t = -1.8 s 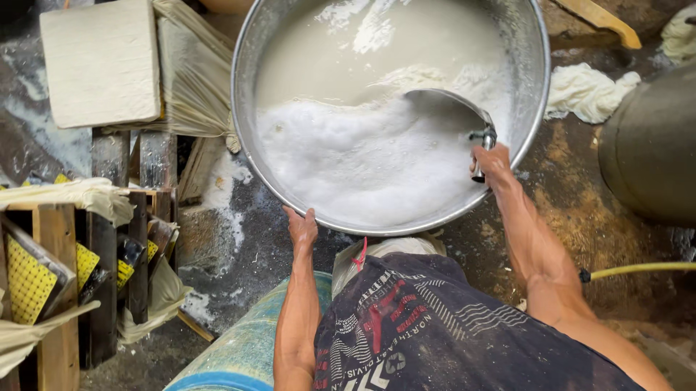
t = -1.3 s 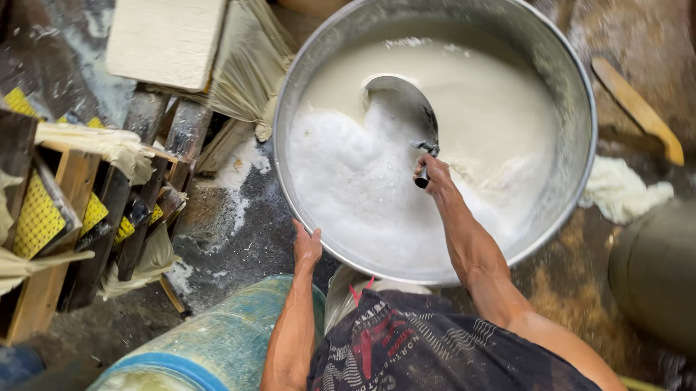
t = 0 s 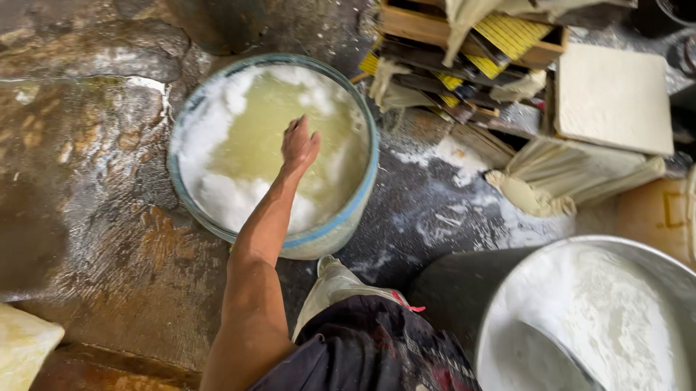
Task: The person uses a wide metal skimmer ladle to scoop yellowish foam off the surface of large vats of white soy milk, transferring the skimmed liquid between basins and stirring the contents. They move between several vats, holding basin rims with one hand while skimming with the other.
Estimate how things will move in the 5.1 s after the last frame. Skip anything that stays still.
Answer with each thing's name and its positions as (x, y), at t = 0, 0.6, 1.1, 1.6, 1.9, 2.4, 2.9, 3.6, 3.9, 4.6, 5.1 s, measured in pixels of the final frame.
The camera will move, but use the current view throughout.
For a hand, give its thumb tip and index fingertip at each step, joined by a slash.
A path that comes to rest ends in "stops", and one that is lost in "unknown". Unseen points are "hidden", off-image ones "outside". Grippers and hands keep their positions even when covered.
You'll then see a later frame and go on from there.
wide metal skimmer ladle: (552, 358) (500, 148) (303, 113) (290, 143) (339, 153) (476, 271) (587, 373) outside (530, 189) (295, 139) (314, 144)
left hand: (322, 129)/(306, 107) (296, 198)/(291, 190) (269, 204)/(260, 196) (265, 202)/(247, 187) (266, 202)/(253, 188) (350, 208)/(346, 191) (472, 310)/(475, 288) (354, 192)/(344, 172) (281, 191)/(270, 175) (271, 196)/(260, 182) (261, 189)/(249, 175)
right hand: (560, 346)/(561, 357) (464, 196)/(467, 197) (321, 144)/(327, 147) (310, 183)/(307, 191) (367, 205)/(368, 213) (469, 328)/(465, 337) (537, 380)/(540, 388) outside (487, 250)/(479, 261) (304, 172)/(306, 180) (336, 191)/(339, 195)

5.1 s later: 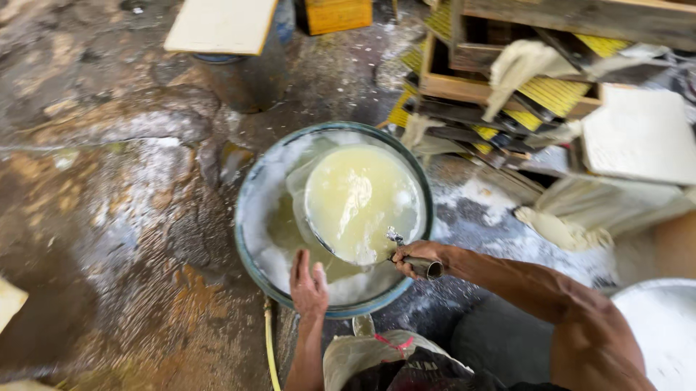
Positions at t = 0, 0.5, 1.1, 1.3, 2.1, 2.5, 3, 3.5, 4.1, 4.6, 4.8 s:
wide metal skimmer ladle: (367, 209) (530, 282) outside outside outside outside outside outside outside outside outside
left hand: (318, 261)/(304, 246) (373, 268)/(367, 252) (516, 323)/(512, 305) (550, 331)/(545, 310) (562, 356)/(551, 314) (548, 345)/(539, 309) (545, 344)/(539, 311) (572, 356)/(561, 317) (569, 355)/(558, 316) (553, 346)/(546, 312) (552, 345)/(545, 310)
right hand: (393, 257)/(397, 260) (541, 351)/(539, 361) outside outside outside outside outside outside outside outside outside

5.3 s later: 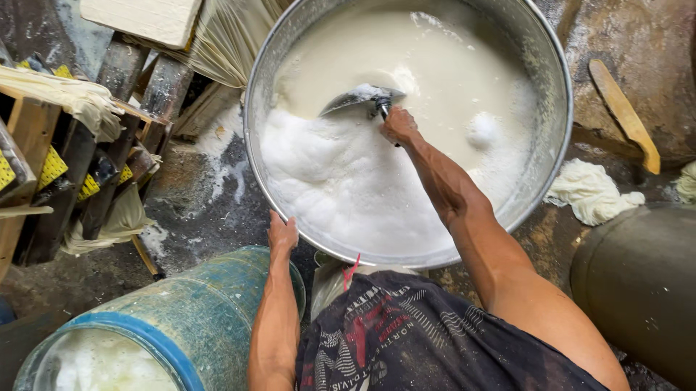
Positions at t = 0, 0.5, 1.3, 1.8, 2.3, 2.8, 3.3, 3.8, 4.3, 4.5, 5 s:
wide metal skimmer ladle: (364, 101) (449, 146) (410, 78) (347, 71) (417, 116) (470, 152) (404, 87) (323, 89) (384, 136) (417, 151) (447, 150)
right hand: (379, 119)/(390, 115) (456, 170)/(467, 175) (413, 120)/(411, 124) (360, 90)/(369, 97) (433, 136)/(439, 137) (479, 197)/(478, 198) (405, 134)/(406, 139) (341, 106)/(350, 114) (401, 157)/(416, 146) (433, 177)/(444, 177) (445, 201)/(449, 202)

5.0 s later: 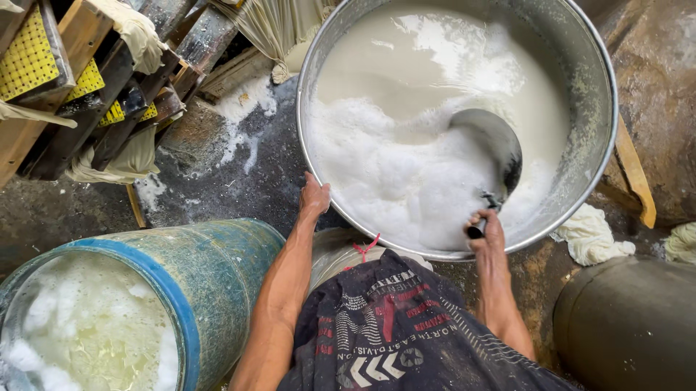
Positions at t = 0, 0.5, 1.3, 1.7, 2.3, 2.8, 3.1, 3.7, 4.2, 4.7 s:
wide metal skimmer ladle: (489, 153) (436, 59) (431, 126) (485, 173) (458, 105) (385, 65) (405, 112) (505, 172) (598, 257) outside
left hand: (331, 180)/(302, 164) (326, 184)/(299, 172) (330, 182)/(300, 166) (334, 178)/(302, 161) (329, 182)/(300, 167) (323, 186)/(297, 172) (327, 192)/(303, 177) (471, 245)/(462, 231) (619, 318)/(616, 298) outside
right hand: (477, 202)/(480, 204) (429, 101)/(429, 105) (443, 154)/(459, 147) (494, 208)/(496, 207) (452, 149)/(452, 153) (403, 90)/(408, 99) (416, 133)/(425, 132) (515, 232)/(527, 222) (594, 327)/(607, 311) outside

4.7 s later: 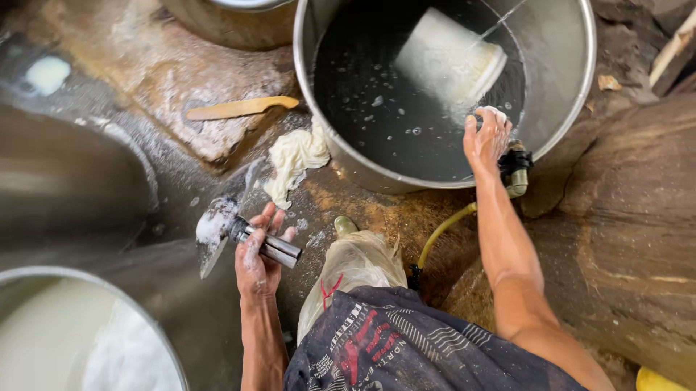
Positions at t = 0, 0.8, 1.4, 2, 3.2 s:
wide metal skimmer ladle: (223, 235) (355, 68) (347, 97) (354, 61) outside
left hand: (259, 233)/(262, 220) (370, 111)/(375, 108) (372, 103)/(370, 107) (383, 96)/(380, 100) outside
right hand: (466, 117)/(473, 112) (419, 138)/(416, 140) (399, 109)/(386, 118) (388, 90)/(375, 103) outside

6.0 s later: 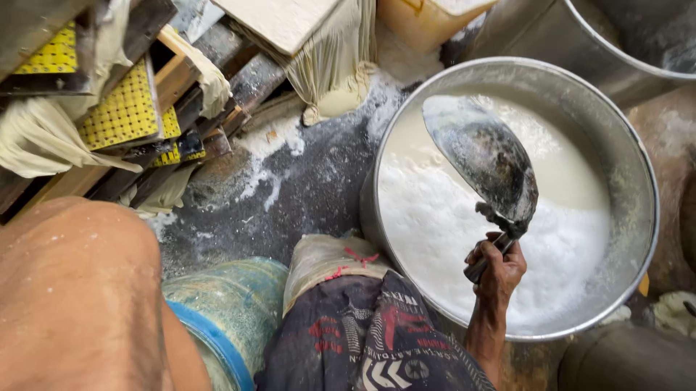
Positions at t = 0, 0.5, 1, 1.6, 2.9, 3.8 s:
wide metal skimmer ladle: (484, 165) (556, 181) (654, 205) (517, 129) (546, 248) (472, 144)
right hand: (488, 244)/(491, 236) (537, 267)/(542, 261) (590, 263)/(601, 262) (518, 148)/(514, 160) (524, 276)/(522, 280) (484, 157)/(493, 157)

